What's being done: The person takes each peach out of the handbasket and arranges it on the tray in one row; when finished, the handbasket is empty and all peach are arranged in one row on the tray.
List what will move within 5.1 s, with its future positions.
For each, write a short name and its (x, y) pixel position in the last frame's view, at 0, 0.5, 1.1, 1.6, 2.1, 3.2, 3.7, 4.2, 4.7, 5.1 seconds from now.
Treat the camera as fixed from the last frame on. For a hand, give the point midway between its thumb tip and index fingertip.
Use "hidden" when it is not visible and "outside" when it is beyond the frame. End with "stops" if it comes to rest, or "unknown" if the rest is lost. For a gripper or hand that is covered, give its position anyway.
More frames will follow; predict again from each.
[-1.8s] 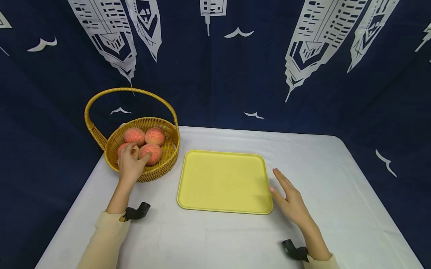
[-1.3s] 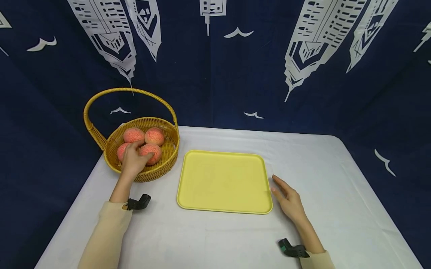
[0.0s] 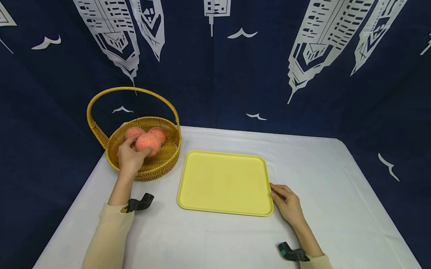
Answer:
pink peach: (148, 144) (188, 147) (246, 167) (260, 175) stops
left hand: (151, 142) (192, 145) (251, 163) (266, 171) (267, 174) (176, 147) (128, 146) (131, 142) (135, 146) (135, 148)

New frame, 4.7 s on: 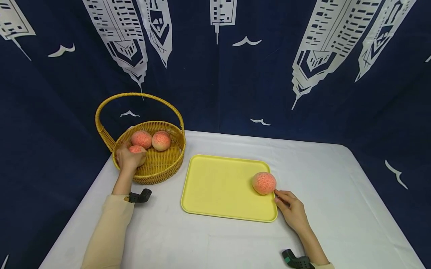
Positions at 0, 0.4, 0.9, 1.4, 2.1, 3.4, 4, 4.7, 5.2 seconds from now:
pink peach: (136, 155) (136, 155) (140, 151) (153, 145) (221, 164) (241, 178) stops
left hand: (142, 149) (141, 151) (143, 147) (160, 141) (228, 162) (248, 175) (244, 169) (171, 131) (166, 130)

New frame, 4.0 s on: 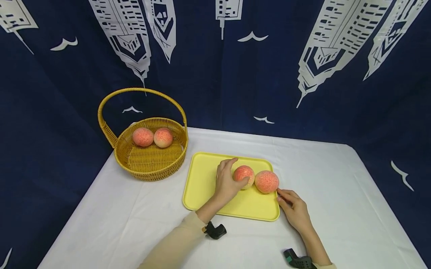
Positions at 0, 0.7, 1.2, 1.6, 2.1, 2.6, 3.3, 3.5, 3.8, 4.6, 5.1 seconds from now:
pink peach: (163, 137) (163, 137) (163, 137) (163, 137) (164, 137) (166, 137) (166, 138) (165, 136) (165, 135) (212, 162) (221, 172)
left hand: (247, 168) (174, 128) (168, 127) (168, 128) (168, 131) (170, 134) (170, 135) (170, 134) (168, 133) (215, 161) (225, 170)

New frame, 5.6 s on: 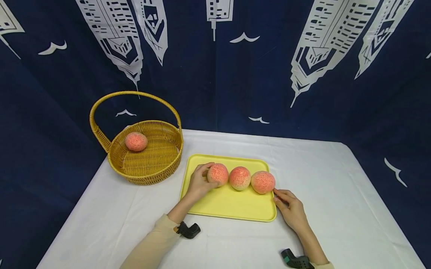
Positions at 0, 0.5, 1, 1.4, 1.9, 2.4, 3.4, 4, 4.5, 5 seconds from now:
pink peach: (136, 141) (136, 141) (136, 141) (136, 141) (136, 141) (136, 141) (137, 141) (138, 141) (140, 138) (162, 142)
left hand: (222, 173) (224, 173) (222, 172) (186, 151) (142, 132) (138, 133) (140, 138) (140, 137) (144, 136) (165, 143)

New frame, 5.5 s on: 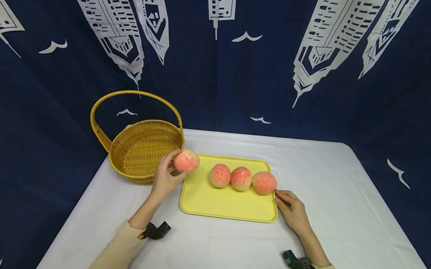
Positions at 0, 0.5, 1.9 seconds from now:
pink peach: (187, 161) (196, 171) hidden
left hand: (190, 162) (201, 170) unknown

